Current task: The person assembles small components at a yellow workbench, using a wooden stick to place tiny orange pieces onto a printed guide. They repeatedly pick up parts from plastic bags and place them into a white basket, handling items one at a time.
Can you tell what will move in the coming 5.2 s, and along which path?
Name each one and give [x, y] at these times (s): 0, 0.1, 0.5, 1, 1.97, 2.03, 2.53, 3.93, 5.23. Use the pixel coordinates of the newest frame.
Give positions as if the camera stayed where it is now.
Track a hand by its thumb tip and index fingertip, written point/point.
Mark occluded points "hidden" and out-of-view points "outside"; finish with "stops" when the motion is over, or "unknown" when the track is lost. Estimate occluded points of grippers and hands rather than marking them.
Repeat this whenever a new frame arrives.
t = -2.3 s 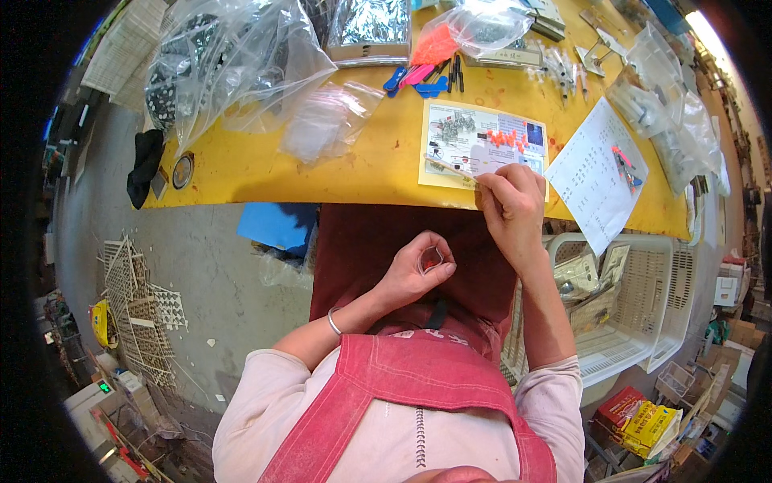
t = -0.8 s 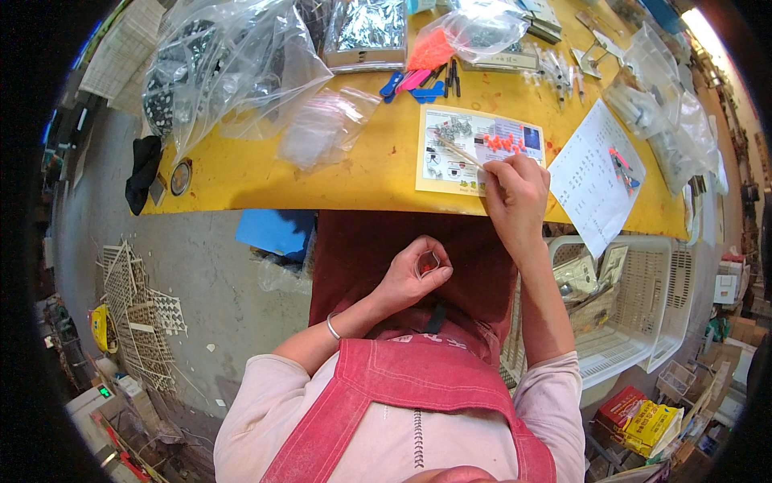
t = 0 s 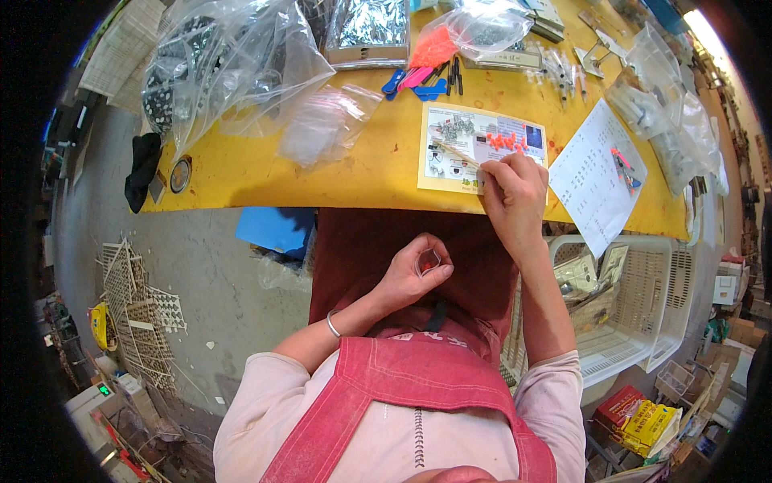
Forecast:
wooden stick: [457, 153] [456, 156] [453, 163] [467, 151] [474, 154] [474, 154] [474, 154] [468, 155] [455, 150]
right hand: [486, 176]/[488, 170] [486, 177]/[488, 170] [483, 185]/[484, 177] [494, 180]/[497, 172] [501, 175]/[501, 170] [501, 176]/[501, 171] [501, 176]/[501, 170] [494, 178]/[498, 173] [484, 171]/[486, 167]

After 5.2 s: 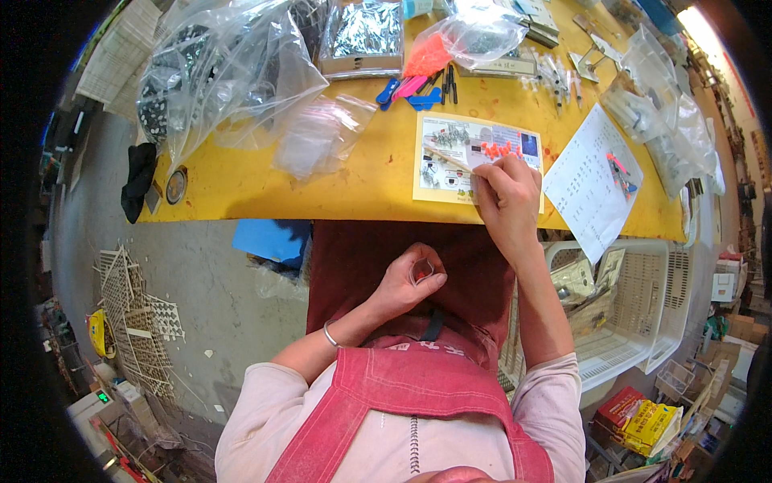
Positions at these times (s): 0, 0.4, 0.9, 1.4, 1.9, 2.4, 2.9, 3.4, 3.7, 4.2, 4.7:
wooden stick: [450, 159] [450, 171] [453, 172] [456, 243] [514, 245] [454, 175] [448, 190] [445, 208] [443, 215] [450, 215] [458, 236]
small clear zip bag: [421, 270] [421, 252] [429, 229] [428, 234] [428, 233] stops
bunch of tiny metal screws: hidden hidden [430, 175] [430, 175] [430, 175] [430, 177] [427, 185] [427, 193] stops
left hand: [444, 277]/[437, 267] [441, 259]/[436, 249] [452, 234]/[450, 210] [448, 255]/[444, 239] [451, 256]/[447, 242] [439, 253]/[443, 230] [441, 253]/[445, 231] [443, 250]/[442, 233] stops
right hand: [479, 180]/[481, 176] [480, 190]/[480, 184] [482, 201]/[485, 193] [490, 250]/[484, 243] [496, 229]/[495, 225] [484, 191]/[484, 184] [479, 216]/[478, 210] [468, 239]/[469, 233] [465, 245]/[465, 239] [479, 252]/[479, 247] [486, 260]/[485, 256]

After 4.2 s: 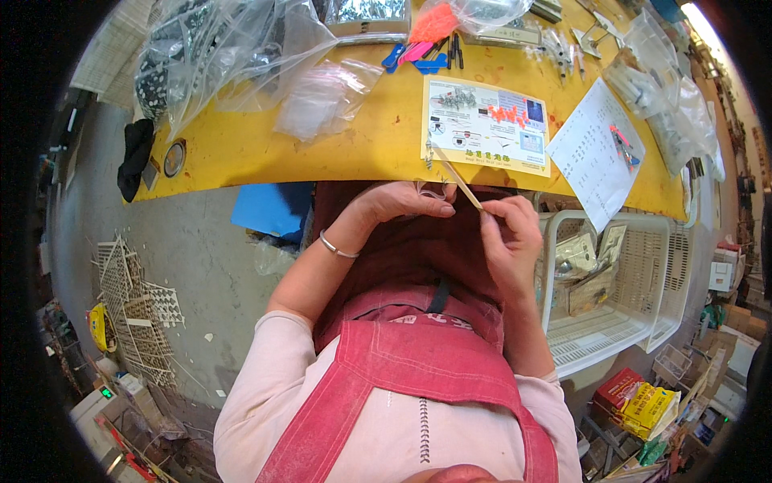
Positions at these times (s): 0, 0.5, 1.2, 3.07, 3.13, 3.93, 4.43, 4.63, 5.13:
wooden stick: [457, 178] [465, 200] [445, 138] [436, 155] [436, 155] [431, 178] [436, 188] [428, 179] [461, 167]
small clear zip bag: [432, 191] [431, 191] [428, 191] [423, 190] [423, 190] [416, 188] [410, 188] [407, 188] [407, 216]
bunch of tiny metal screws: [429, 158] [429, 157] [428, 155] [427, 166] [427, 167] [417, 175] hidden hidden hidden
left hand: [450, 215]/[452, 198] [453, 215]/[449, 202] [449, 216]/[444, 199] [445, 212]/[438, 196] [444, 213]/[437, 196] [437, 204]/[437, 187] [430, 207]/[426, 197] [430, 201]/[427, 191] [434, 239]/[431, 219]
right hand: [486, 216]/[487, 210] [494, 224]/[493, 219] [478, 162]/[478, 154] [471, 172]/[469, 164] [472, 174]/[470, 167] [462, 204]/[461, 198] [470, 209]/[467, 203] [466, 200]/[463, 195] [490, 194]/[493, 190]

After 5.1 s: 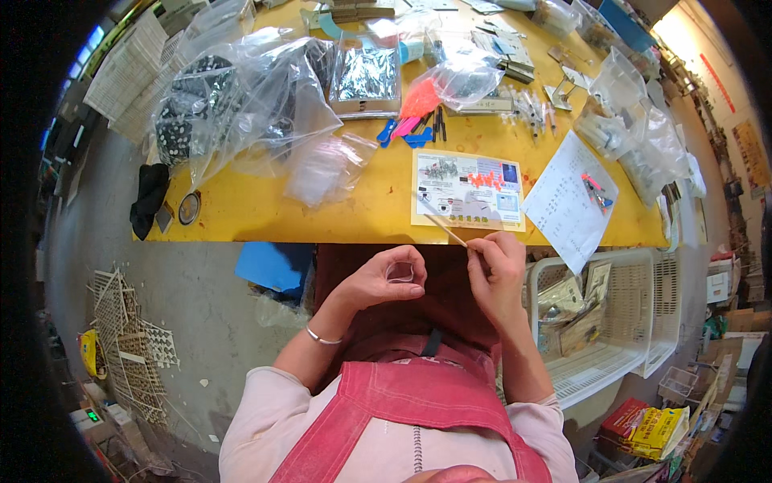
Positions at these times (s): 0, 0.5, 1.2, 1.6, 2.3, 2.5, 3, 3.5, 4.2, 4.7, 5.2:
wooden stick: [445, 229] [392, 182] [392, 191] stops
small clear zip bag: [401, 273] [365, 238] [347, 209] [344, 213] [400, 245] [403, 243] [395, 242] [379, 219] [359, 210] [368, 204] [362, 211]
small black rod: hidden hidden hidden hidden [434, 222] [436, 223] [395, 235] [379, 217] [357, 209] hidden hidden
blue plastic pry tool: [417, 139] [417, 139] [417, 139] [417, 139] [417, 139] [417, 139] [417, 139] [417, 139] [411, 143] [388, 150] hidden
left hand: [424, 293]/[422, 276] [361, 201]/[371, 190] [376, 205]/[374, 194] [371, 212]/[364, 203] [431, 252]/[429, 228] [426, 259]/[420, 238] [419, 252]/[421, 230] [404, 233]/[397, 215] [385, 215]/[376, 197] [392, 205]/[382, 188] [386, 215]/[375, 199]
right hand: [472, 251]/[474, 247] [414, 203]/[417, 202] [452, 138]/[455, 139] [452, 143]/[454, 138] [433, 232]/[427, 222] [459, 221]/[454, 214] [412, 240]/[407, 236] [459, 152]/[455, 144] [423, 141]/[422, 138] [391, 160]/[385, 134] [380, 80]/[383, 83]

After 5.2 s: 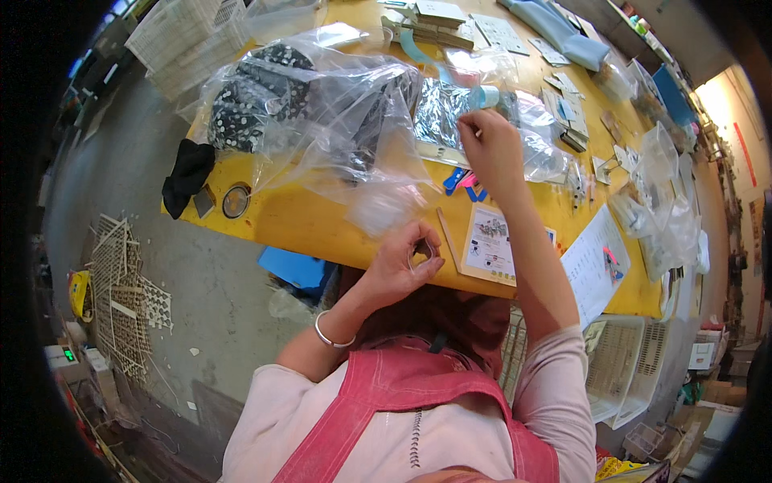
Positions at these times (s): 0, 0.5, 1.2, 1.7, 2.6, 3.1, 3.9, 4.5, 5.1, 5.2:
small clear zip bag: [420, 254] [417, 267] [411, 265] [408, 264] [406, 264] [410, 263] [386, 242] [394, 264] [396, 261] [391, 258]
small silver metal piece: hidden hidden hidden hidden hidden hidden [424, 183] [412, 238] [413, 235] [437, 202]
left hand: [440, 262]/[434, 246] [435, 272]/[430, 256] [430, 271]/[423, 255] [429, 271]/[424, 258] [426, 269]/[420, 254] [427, 269]/[421, 255] [417, 242]/[404, 231] [416, 255]/[407, 250] stops
right hand: [460, 131]/[460, 133] [454, 127]/[456, 128] [452, 108]/[450, 110] [448, 129]/[448, 128] [444, 136]/[441, 137] [440, 136]/[441, 135] [432, 180]/[431, 181] [422, 236]/[422, 238] [425, 231]/[422, 233] [439, 202]/[437, 204]

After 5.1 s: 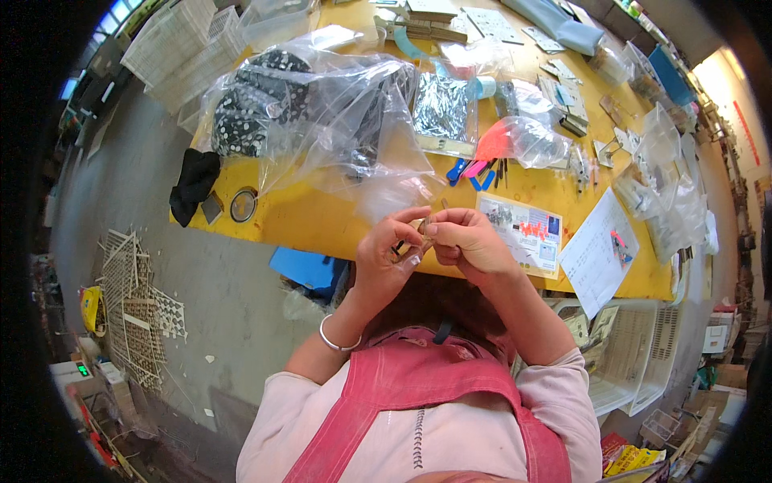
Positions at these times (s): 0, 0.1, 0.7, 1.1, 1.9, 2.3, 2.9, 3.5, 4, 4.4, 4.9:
small clear zip bag: [404, 252] [400, 249] [406, 268] [408, 267] [407, 263] [408, 262] [400, 250] [400, 246] [396, 255] [382, 251] [357, 272]
small silver metal piece: [420, 226] [442, 192] hidden hidden hidden hidden hidden hidden hidden hidden hidden
small silver metal piece: hidden hidden hidden hidden hidden [433, 117] [433, 149] [432, 194] [400, 252] hidden hidden
large clear plastic bag: [338, 121] [338, 121] [338, 121] [338, 121] [338, 121] [338, 121] [338, 121] [338, 121] [338, 121] [338, 121] [318, 109]
left hand: [424, 244]/[414, 240] [425, 243]/[411, 237] [433, 271]/[424, 262] [435, 270]/[426, 263] [433, 266]/[424, 260] [432, 267]/[424, 259] [430, 252]/[419, 245] [432, 243]/[420, 238] [429, 248]/[421, 240] [409, 248]/[397, 240] [382, 270]/[373, 262]
right hand: [432, 221]/[429, 224] [444, 192]/[442, 194] [439, 129]/[435, 127] [439, 132]/[438, 130] [434, 117]/[439, 114] [431, 115]/[434, 114] [435, 148]/[439, 147] [436, 196]/[433, 193] [414, 256]/[406, 245] [387, 232]/[379, 217] [338, 115]/[334, 105]

